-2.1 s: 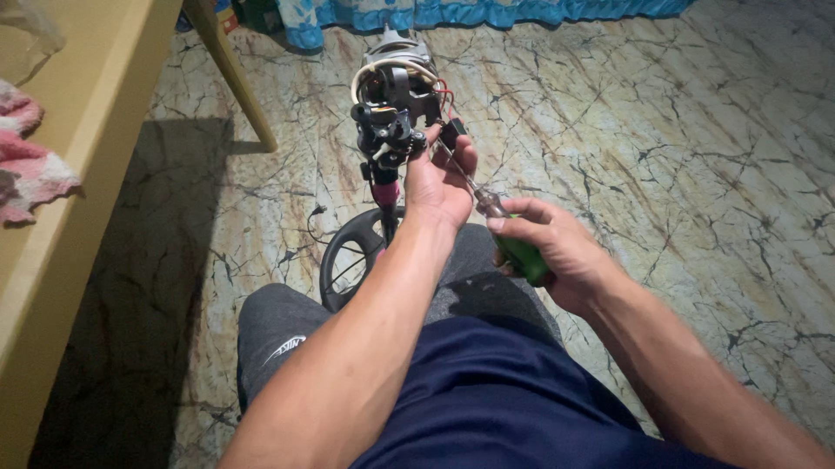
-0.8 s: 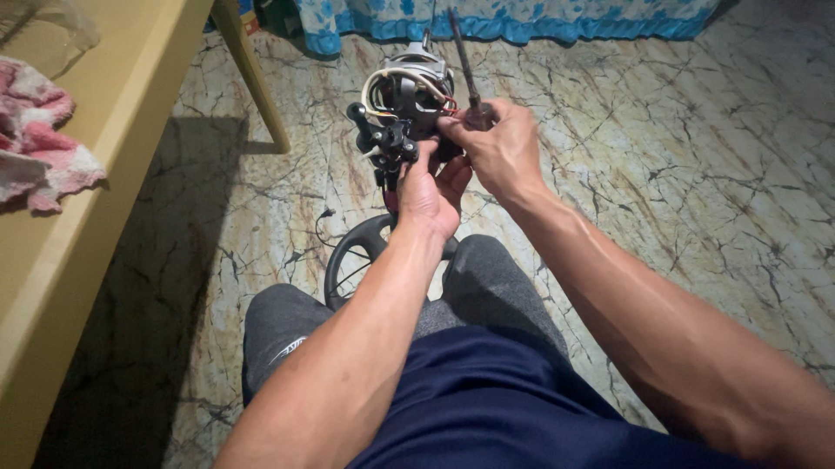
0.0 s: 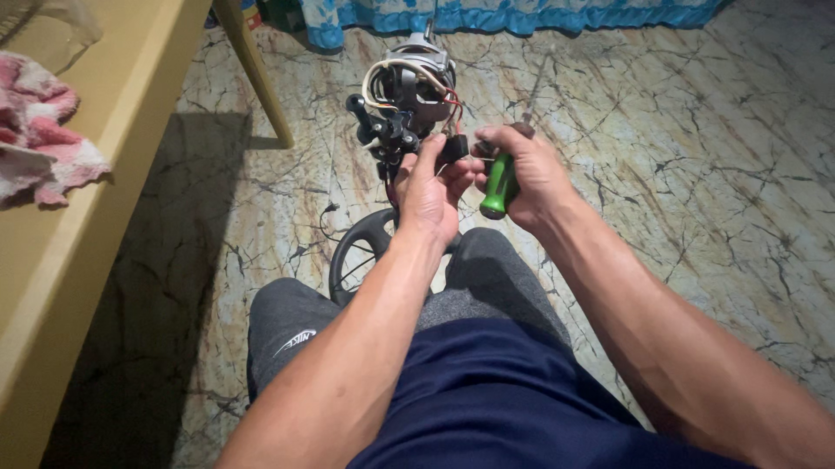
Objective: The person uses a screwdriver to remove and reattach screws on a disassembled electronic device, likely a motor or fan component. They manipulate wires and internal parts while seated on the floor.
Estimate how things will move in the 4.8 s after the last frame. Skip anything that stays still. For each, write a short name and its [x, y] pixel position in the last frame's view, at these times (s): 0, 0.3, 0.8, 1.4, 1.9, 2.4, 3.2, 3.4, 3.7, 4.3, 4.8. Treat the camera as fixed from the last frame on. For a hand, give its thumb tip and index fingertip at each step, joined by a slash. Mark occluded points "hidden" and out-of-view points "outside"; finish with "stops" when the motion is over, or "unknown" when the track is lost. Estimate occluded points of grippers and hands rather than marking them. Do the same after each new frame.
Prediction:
green-handled screwdriver: [513, 146] [501, 141] [497, 134] [509, 170] [490, 178] [366, 177] [63, 240] [14, 273] outside outside outside
small black plastic bracket: [480, 150] hidden hidden hidden [453, 192] [324, 211] [14, 292] outside outside outside outside
left hand: [438, 137]/[442, 138] [438, 136]/[436, 139] [443, 137]/[442, 141] [441, 169]/[438, 164] [420, 174]/[423, 166] [283, 201]/[280, 187] outside outside outside outside outside
right hand: [489, 131]/[484, 134] [464, 141]/[468, 143] [461, 144]/[467, 147] [488, 177]/[485, 172] [465, 181]/[460, 185] [332, 204]/[335, 191] [33, 284]/[40, 267] outside outside outside outside

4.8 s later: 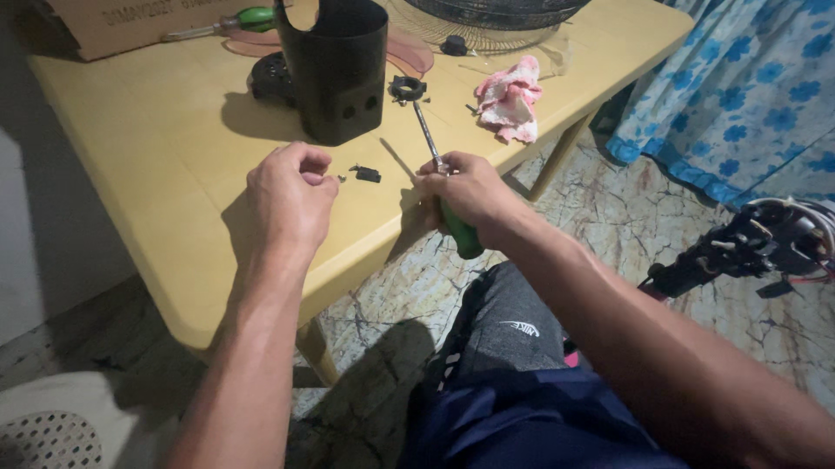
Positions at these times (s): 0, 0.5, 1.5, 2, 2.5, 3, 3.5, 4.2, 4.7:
green-handled screwdriver: [445, 175] [474, 183] [633, 233] [776, 313] [775, 333] [794, 346] [758, 315] [817, 342] [818, 340]
stand fan with exposed motor: [770, 242] [770, 242] [770, 242] [746, 241] [759, 241] stops
left hand: [330, 179]/[322, 158] [362, 153]/[355, 152] [589, 206]/[569, 215] [725, 250]/[704, 225] [749, 260]/[705, 243] [723, 251]/[705, 248] [651, 235]/[649, 235] [669, 235]/[663, 248] [778, 308]/[773, 303]
right hand: [421, 182]/[421, 177] [451, 184]/[454, 187] [615, 224]/[609, 221] [773, 300]/[758, 286] [764, 331]/[747, 316] [770, 328]/[776, 331] [758, 290]/[742, 291] [820, 331]/[797, 312] [794, 325]/[784, 309]

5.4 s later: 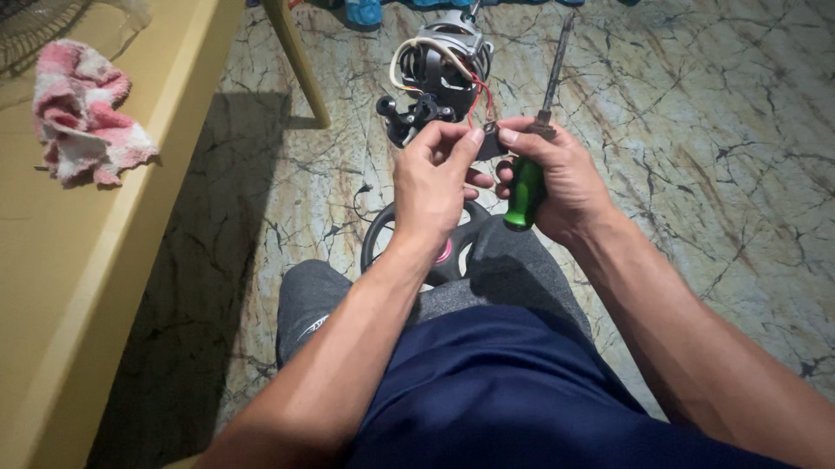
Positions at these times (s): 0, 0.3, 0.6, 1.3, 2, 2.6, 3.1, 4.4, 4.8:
green-handled screwdriver: [539, 133] [529, 142] [534, 137] [536, 134] [520, 122] [529, 120] [529, 123] [485, 131] [455, 137]
left hand: [475, 134]/[477, 138] [465, 120]/[472, 143] [463, 118]/[471, 145] [411, 129]/[364, 115] [413, 137]/[397, 116] [401, 133]/[394, 116] [399, 131]/[393, 113] [396, 129]/[386, 105] [379, 116]/[370, 105]
right hand: [509, 135]/[507, 126] [514, 121]/[499, 139] [508, 126]/[498, 136] [509, 127]/[510, 116] [483, 126]/[491, 111] [497, 115]/[499, 107] [498, 117]/[500, 110] [458, 133]/[460, 122] [423, 146]/[425, 126]

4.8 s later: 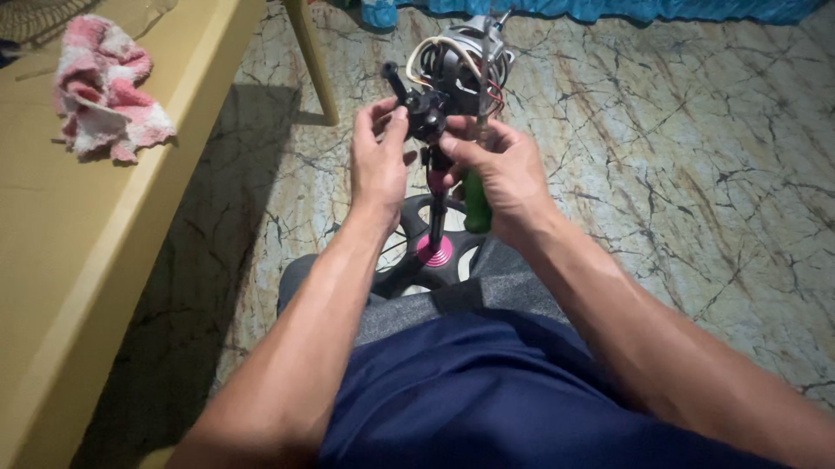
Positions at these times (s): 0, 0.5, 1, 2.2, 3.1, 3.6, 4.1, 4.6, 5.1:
green-handled screwdriver: [479, 137] [480, 155] [500, 151] [507, 156] [466, 204] [467, 200] [470, 202] [481, 198] [493, 155]
stand fan with exposed motor: [450, 86] [449, 86] [458, 93] [453, 95] [451, 86] [455, 82] [452, 85] [455, 79] [461, 69]
left hand: [404, 112]/[394, 101] [411, 109]/[397, 88] [448, 138]/[418, 101] [418, 132]/[411, 99] [396, 106]/[406, 111] [402, 97]/[410, 109] [424, 125]/[404, 102] [441, 115]/[429, 109] [454, 112]/[438, 107]
right hand: [448, 144]/[450, 125] [448, 159]/[447, 140] [473, 158]/[478, 132] [478, 165]/[485, 140] [459, 207]/[444, 190] [459, 202]/[446, 186] [465, 208]/[452, 198] [475, 208]/[463, 195] [477, 152]/[478, 152]

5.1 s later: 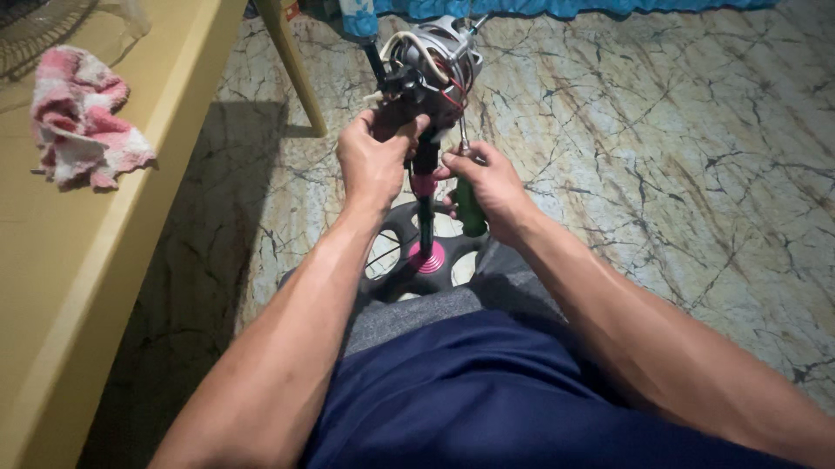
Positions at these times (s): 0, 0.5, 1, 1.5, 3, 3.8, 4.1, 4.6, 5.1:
green-handled screwdriver: [466, 159] [427, 185] [414, 185] [458, 193] [436, 206] [430, 145] [466, 96] [482, 160] [500, 235]
stand fan with exposed motor: [424, 78] [399, 54] [398, 67] [408, 99] [456, 111] [429, 21] [400, 5] [308, 46] [315, 167]
left hand: [423, 119]/[408, 116] [405, 79]/[380, 88] [400, 95]/[378, 101] [402, 139]/[382, 126] [483, 163]/[412, 27] [440, 36]/outside outside [311, 53]/[239, 38] [304, 154]/[278, 140]
right hand: [449, 157]/[452, 157] [419, 190]/[412, 181] [411, 180]/[403, 179] [427, 195]/[448, 186] [410, 196]/[409, 193] [400, 139]/[407, 131] [410, 73]/[416, 44] [430, 132]/[448, 113] [426, 246]/[456, 226]

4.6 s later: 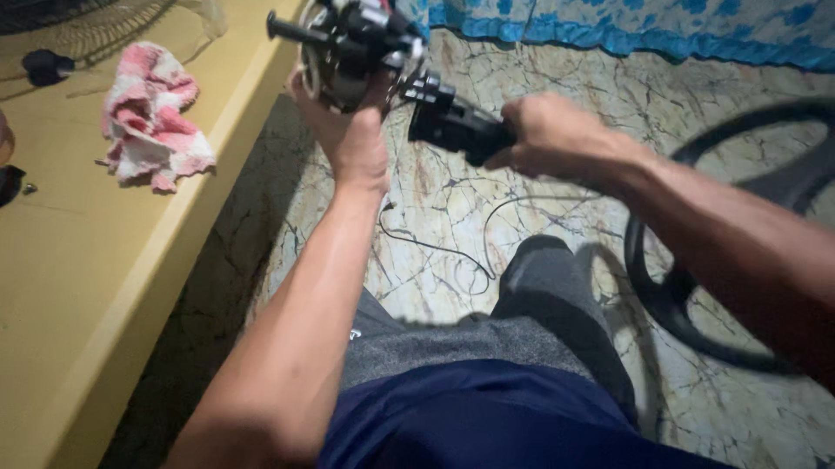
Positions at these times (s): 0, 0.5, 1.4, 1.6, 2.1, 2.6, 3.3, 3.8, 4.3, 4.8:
green-handled screwdriver: [537, 202] [548, 283] [499, 232] [481, 222] [487, 227] [482, 241] [494, 255] [487, 249] stops
stand fan with exposed motor: [385, 68] [368, 186] [368, 211] [366, 208] [361, 202] [363, 200] [370, 202] [368, 203] [363, 204] [378, 207]
left hand: [389, 76]/[318, 51] [360, 171]/[333, 151] [362, 219]/[373, 210] [362, 214]/[373, 206] [364, 213]/[360, 200] [359, 224]/[356, 202] [369, 226]/[372, 203] [369, 226]/[367, 202] [366, 232]/[367, 197] [356, 216]/[366, 191]
right hand: [491, 168]/[510, 149] [470, 282]/[502, 266] [460, 245]/[476, 236] [451, 245]/[465, 232] [462, 265]/[463, 247] [462, 285]/[457, 272] [465, 270]/[458, 267] [470, 265]/[463, 263] [476, 265]/[461, 262] [479, 260]/[471, 252]

